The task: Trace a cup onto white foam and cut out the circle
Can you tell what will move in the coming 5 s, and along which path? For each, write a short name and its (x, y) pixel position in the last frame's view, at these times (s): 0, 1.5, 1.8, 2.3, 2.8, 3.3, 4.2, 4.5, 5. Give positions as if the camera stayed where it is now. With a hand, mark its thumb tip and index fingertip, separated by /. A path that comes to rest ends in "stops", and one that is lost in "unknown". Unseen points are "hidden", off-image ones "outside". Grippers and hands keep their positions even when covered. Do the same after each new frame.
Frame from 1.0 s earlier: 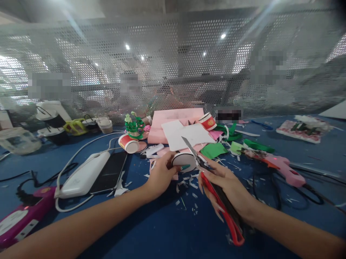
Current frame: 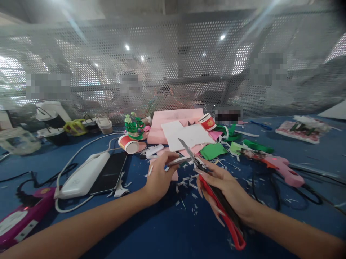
left hand: (177, 166)/(179, 157) (178, 166)/(180, 159) (179, 168)/(182, 161) (179, 170)/(179, 167) (181, 171)/(180, 167) (179, 169)/(179, 161) (179, 169)/(180, 169) (180, 170)/(182, 167) (179, 168)/(182, 166)

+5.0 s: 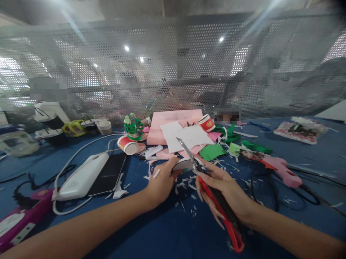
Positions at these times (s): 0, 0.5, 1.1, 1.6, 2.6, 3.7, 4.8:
left hand: (178, 170)/(181, 167) (178, 166)/(178, 160) (178, 166)/(178, 161) (177, 162)/(176, 158) (176, 165)/(178, 162) (178, 164)/(176, 162) (178, 168)/(179, 166)
right hand: (200, 174)/(194, 154) (200, 170)/(195, 154) (200, 170)/(198, 155) (202, 169)/(202, 153) (201, 172)/(197, 155) stops

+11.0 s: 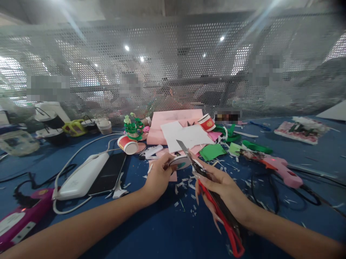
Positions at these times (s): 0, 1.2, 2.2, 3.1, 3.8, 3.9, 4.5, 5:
left hand: (174, 167)/(176, 165) (176, 169)/(179, 169) (175, 168)/(177, 167) (178, 168)/(179, 164) (178, 164)/(176, 152) (177, 163)/(176, 152) (175, 164)/(177, 155) (175, 167)/(180, 159)

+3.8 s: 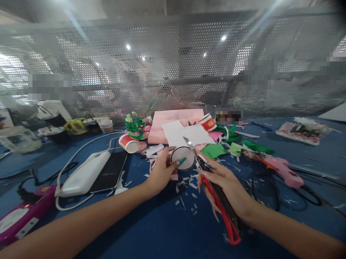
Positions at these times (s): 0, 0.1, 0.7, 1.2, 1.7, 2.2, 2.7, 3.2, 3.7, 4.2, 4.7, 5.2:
white foam circle with black outline: (183, 158) (183, 158) (181, 158) (183, 161) (184, 163) (184, 162) (184, 161) (184, 161) (184, 165) stops
left hand: (179, 162)/(178, 150) (179, 162)/(177, 150) (176, 162)/(179, 154) (176, 166)/(182, 158) (178, 167)/(184, 161) (177, 167)/(183, 160) (178, 166)/(180, 157) (177, 165)/(180, 157) (178, 168)/(185, 164) (177, 167)/(183, 160) (178, 168)/(184, 163) (178, 169)/(185, 164)

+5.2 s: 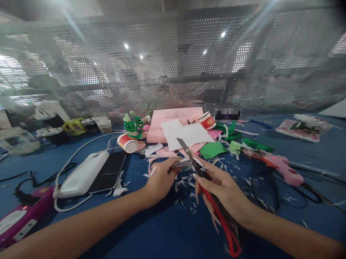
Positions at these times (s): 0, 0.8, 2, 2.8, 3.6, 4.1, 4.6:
red and black scissors: (208, 191) (208, 190) (218, 172) (221, 171) (215, 172) (211, 181) (212, 183)
white foam circle with black outline: (182, 165) (184, 164) (188, 162) (188, 157) (182, 156) stops
left hand: (177, 168)/(183, 164) (179, 168)/(183, 158) (174, 154)/(178, 150) (184, 175)/(178, 142) (181, 162)/(174, 152) (178, 163)/(177, 155) (176, 163)/(177, 153)
right hand: (198, 175)/(196, 151) (199, 174)/(198, 150) (203, 163)/(207, 144) (205, 160)/(211, 137) (203, 165)/(210, 141) (200, 168)/(199, 145) (200, 170)/(197, 148)

